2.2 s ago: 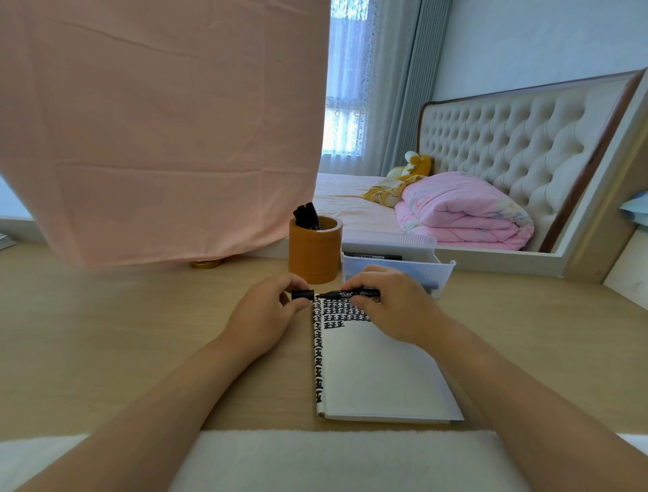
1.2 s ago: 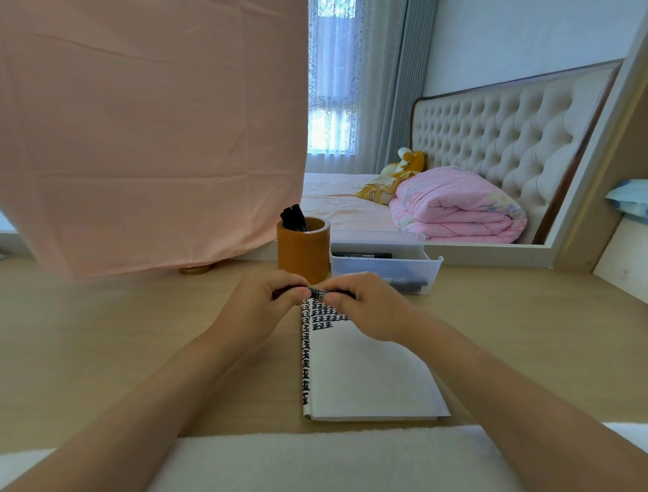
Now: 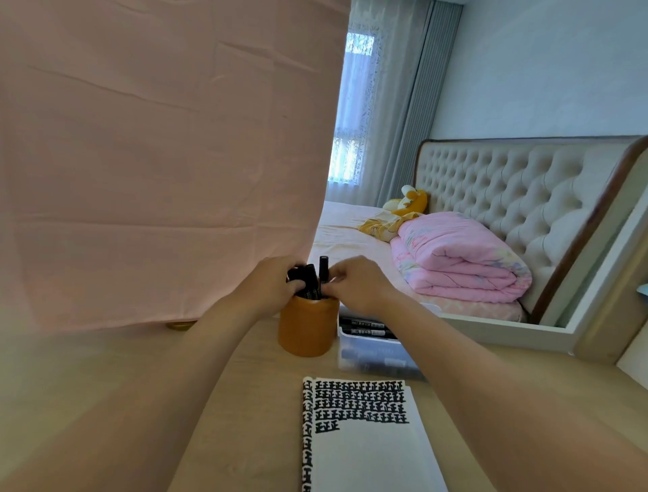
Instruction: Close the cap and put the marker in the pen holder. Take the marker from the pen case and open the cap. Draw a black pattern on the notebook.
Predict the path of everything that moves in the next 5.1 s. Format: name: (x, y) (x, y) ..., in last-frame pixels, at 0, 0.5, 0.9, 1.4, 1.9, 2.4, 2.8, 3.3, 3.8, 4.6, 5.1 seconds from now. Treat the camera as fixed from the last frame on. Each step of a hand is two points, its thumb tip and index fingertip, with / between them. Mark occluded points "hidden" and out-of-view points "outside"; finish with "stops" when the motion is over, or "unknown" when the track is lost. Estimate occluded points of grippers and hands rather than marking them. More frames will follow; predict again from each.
black marker: hidden hidden hidden hidden (379, 301) (361, 362) (345, 390) (341, 395) (382, 367) (396, 392) (392, 410)
black marker cap: hidden hidden hidden hidden hidden (323, 359) (321, 384) (325, 393) (270, 386) hidden hidden
left hand: (301, 278)/(308, 266) (319, 275)/(327, 261) (330, 278)/(317, 251) (328, 310)/(316, 254) (336, 290)/(337, 259) (331, 364)/(343, 355) (328, 392)/(339, 374) (328, 394)/(340, 388) (281, 388)/(286, 373) (337, 441)/(325, 370) (338, 436)/(324, 369)
right hand: (321, 286)/(321, 286) (355, 287)/(347, 288) (367, 329)/(358, 330) (362, 332)/(355, 334) (393, 309)/(395, 299) (393, 360)/(375, 355) (349, 391)/(337, 380) (346, 395)/(336, 378) (389, 371)/(369, 362) (369, 392)/(362, 385) (350, 415)/(361, 422)

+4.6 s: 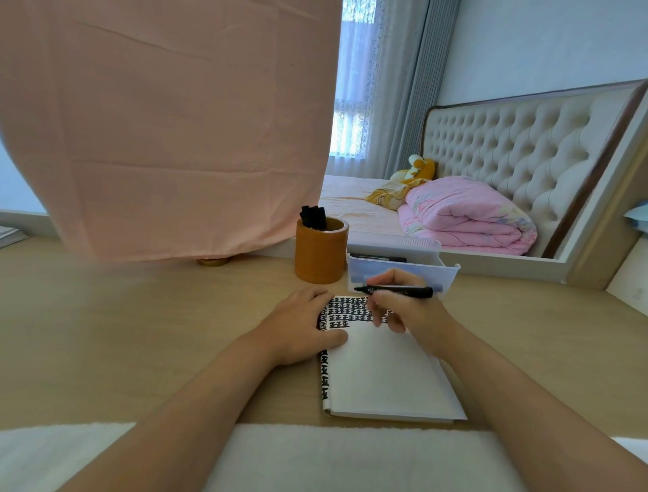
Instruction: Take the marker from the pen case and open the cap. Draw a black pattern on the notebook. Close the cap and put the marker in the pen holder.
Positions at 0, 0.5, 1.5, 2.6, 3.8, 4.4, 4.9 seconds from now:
black marker: (396, 291) (393, 306) (391, 310) (403, 299) (363, 298) (349, 304) (341, 301)
black marker cap: hidden hidden hidden hidden (315, 297) (318, 301) (329, 299)
left hand: (348, 331)/(336, 286) (349, 330)/(335, 286) (349, 332)/(334, 288) (349, 332)/(336, 289) (313, 301)/(319, 293) (326, 298)/(328, 314) (326, 289)/(332, 302)
right hand: (373, 293)/(367, 288) (358, 313)/(367, 316) (354, 317)/(363, 318) (364, 306)/(372, 309) (360, 295)/(354, 287) (349, 307)/(342, 296) (346, 300)/(337, 306)

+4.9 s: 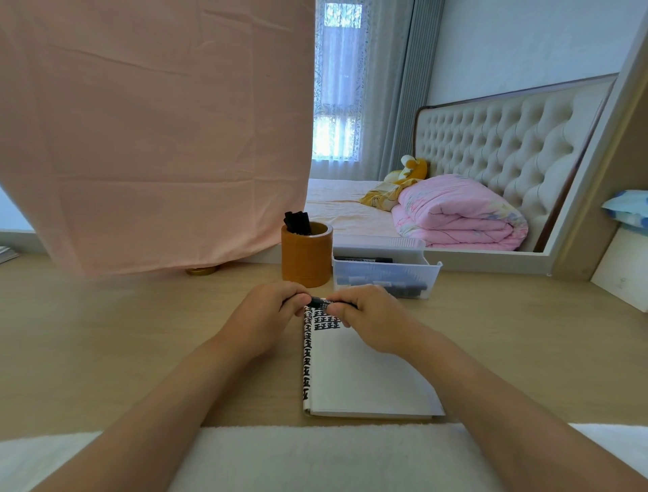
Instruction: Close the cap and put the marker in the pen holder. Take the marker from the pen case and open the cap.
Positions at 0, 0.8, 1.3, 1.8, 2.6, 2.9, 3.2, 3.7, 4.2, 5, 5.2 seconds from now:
black marker: (323, 303) (337, 206) (314, 217) hidden hidden hidden hidden hidden hidden hidden hidden
black marker: hidden hidden hidden hidden hidden (348, 239) (366, 238) (364, 272) (340, 300) (357, 290) (356, 289)
black marker cap: (311, 301) (341, 179) (312, 205) hidden hidden hidden hidden hidden hidden hidden hidden
black marker cap: hidden hidden hidden hidden hidden hidden hidden (338, 270) (326, 299) (289, 296) (287, 304)
left hand: (307, 292)/(314, 304) (290, 216)/(286, 196) (294, 225)/(296, 200) (313, 214)/(309, 185) (321, 239)/(310, 199) (324, 238)/(315, 199) (348, 228)/(349, 200) (345, 274)/(350, 264) (331, 300)/(338, 292) (293, 294)/(302, 290) (295, 302)/(300, 293)
right hand: (328, 302)/(319, 308) (334, 198)/(333, 194) (312, 221)/(315, 222) (322, 216)/(318, 212) (337, 261)/(337, 265) (347, 243)/(347, 237) (380, 244)/(379, 235) (383, 277)/(382, 269) (345, 296)/(340, 298) (362, 288)/(361, 304) (358, 292)/(346, 280)

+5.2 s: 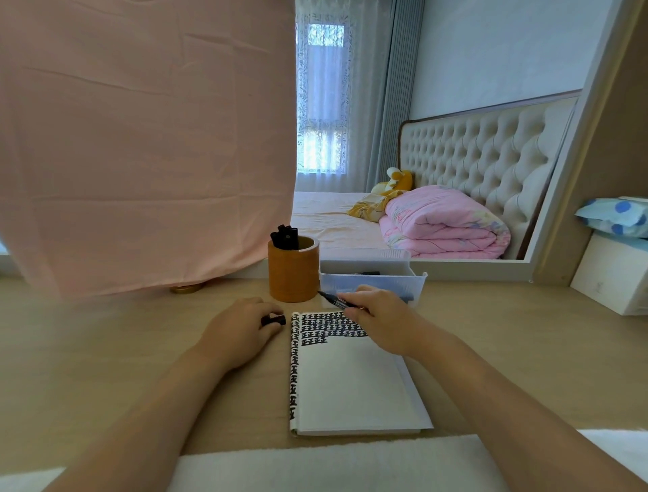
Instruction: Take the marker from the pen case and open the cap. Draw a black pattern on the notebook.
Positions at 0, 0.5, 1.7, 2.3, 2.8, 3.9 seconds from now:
black marker: (342, 302) (355, 295) (363, 323) (366, 322) (366, 323) (354, 315)
black marker cap: (273, 321) (287, 325) hidden hidden hidden (277, 321)
left hand: (282, 318)/(287, 308) (309, 321)/(312, 293) (324, 345)/(313, 304) (325, 345)/(312, 303) (325, 345)/(312, 304) (279, 319)/(279, 310)
right hand: (344, 306)/(332, 294) (347, 307)/(329, 288) (328, 332)/(337, 334) (330, 331)/(340, 334) (329, 334)/(339, 337) (352, 296)/(327, 293)

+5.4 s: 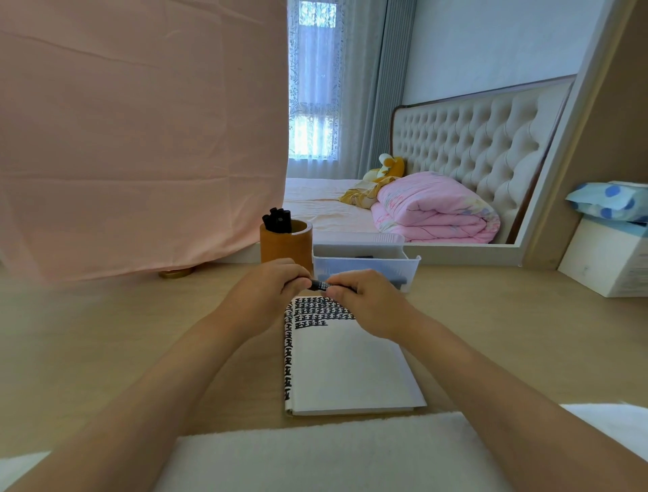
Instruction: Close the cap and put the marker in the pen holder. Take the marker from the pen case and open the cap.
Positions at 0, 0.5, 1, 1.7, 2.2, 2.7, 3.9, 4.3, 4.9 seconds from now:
black marker: (321, 286) (327, 247) (318, 190) hidden hidden hidden hidden hidden hidden
black marker: hidden hidden hidden hidden hidden hidden (367, 253) (363, 251) (323, 277)
black marker cap: (307, 283) (316, 238) (328, 166) hidden hidden hidden hidden hidden hidden
black marker cap: hidden hidden hidden hidden hidden hidden (346, 251) (349, 246) (311, 276)
left hand: (307, 276)/(314, 283) (280, 246)/(277, 223) (286, 214)/(265, 194) (292, 219)/(279, 188) (301, 238)/(277, 197) (301, 238)/(278, 198) (352, 252)/(354, 246) (360, 252)/(361, 235) (320, 279)/(317, 291)
right hand: (326, 284)/(318, 296) (336, 251)/(326, 258) (315, 187)/(317, 172) (298, 221)/(293, 207) (336, 260)/(330, 262) (320, 258)/(317, 262) (380, 258)/(381, 251) (360, 251)/(356, 253) (326, 279)/(319, 270)

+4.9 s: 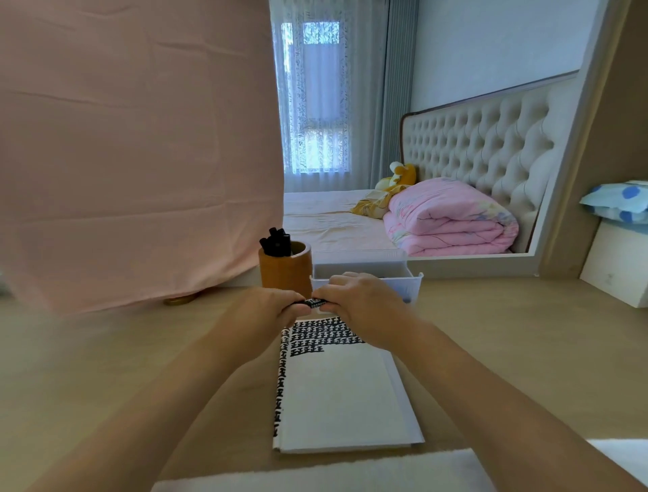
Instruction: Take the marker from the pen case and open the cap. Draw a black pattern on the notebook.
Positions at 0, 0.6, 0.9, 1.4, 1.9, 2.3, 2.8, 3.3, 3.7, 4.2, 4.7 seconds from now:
black marker: (315, 302) (305, 321) (323, 312) (316, 300) (342, 293) (362, 319) (359, 327) (359, 330) (362, 327) (362, 328) (361, 299)
black marker cap: (302, 302) (284, 314) (276, 319) (264, 327) hidden hidden hidden hidden hidden hidden hidden
left hand: (311, 305)/(308, 317) (301, 320)/(302, 325) (274, 309)/(278, 320) (278, 317)/(278, 311) (314, 354)/(301, 306) (314, 353)/(301, 308) (314, 354)/(303, 309) (314, 353)/(301, 309) (315, 353)/(302, 309) (315, 354)/(302, 309) (284, 317)/(287, 296)
right hand: (318, 304)/(311, 294) (307, 318)/(299, 317) (325, 315)/(315, 309) (331, 304)/(302, 304) (318, 292)/(321, 297) (331, 329)/(337, 335) (324, 336)/(333, 340) (325, 342)/(333, 346) (327, 338)/(333, 340) (327, 345)/(333, 347) (332, 305)/(328, 306)

